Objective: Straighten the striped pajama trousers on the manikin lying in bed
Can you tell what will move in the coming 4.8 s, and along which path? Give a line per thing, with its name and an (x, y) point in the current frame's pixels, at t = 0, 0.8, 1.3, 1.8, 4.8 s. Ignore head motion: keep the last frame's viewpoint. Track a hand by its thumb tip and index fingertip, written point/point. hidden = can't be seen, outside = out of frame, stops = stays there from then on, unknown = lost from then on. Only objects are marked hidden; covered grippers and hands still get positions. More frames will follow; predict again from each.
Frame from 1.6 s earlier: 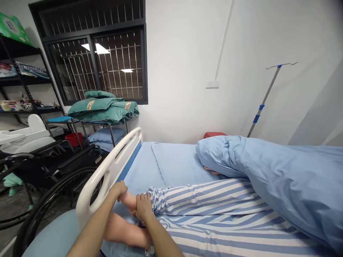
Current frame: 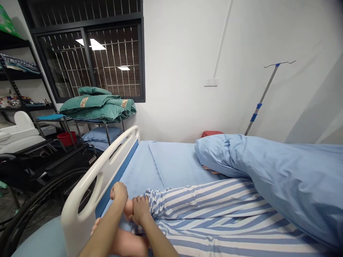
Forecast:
left hand: (124, 194)/(120, 197) (126, 190)/(126, 191) (120, 191)/(120, 192) (119, 189)/(118, 192) unknown

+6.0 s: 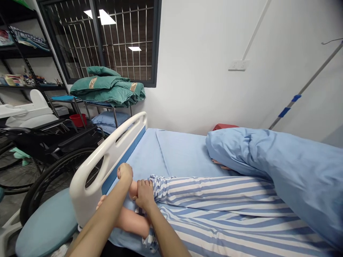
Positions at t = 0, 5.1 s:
manikin's left foot: (121, 217) (113, 221)
left hand: (129, 173)/(126, 175) (113, 189)/(112, 192)
right hand: (135, 197)/(138, 186) (121, 229)/(128, 213)

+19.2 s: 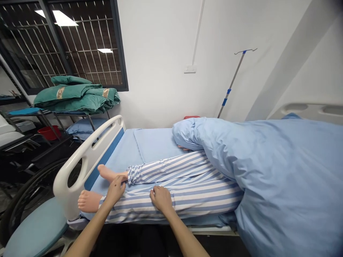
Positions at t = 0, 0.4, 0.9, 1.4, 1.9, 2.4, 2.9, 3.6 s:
blue and white striped pajama trousers: (177, 187) (177, 187) (177, 186) (176, 186) (174, 184) (168, 181) stops
left hand: (125, 181)/(128, 175) (133, 178)/(134, 167) (122, 182)/(124, 172) (131, 161)/(131, 168) (129, 167)/(128, 170) (126, 169)/(124, 172) (132, 158)/(132, 163) (134, 160)/(135, 165)
right hand: (153, 190)/(155, 192) (154, 190)/(155, 192) (154, 189)/(155, 192) (154, 190)/(154, 194) (139, 169)/(142, 174) (127, 162)/(129, 166) (134, 156)/(133, 163) (134, 157)/(136, 162)

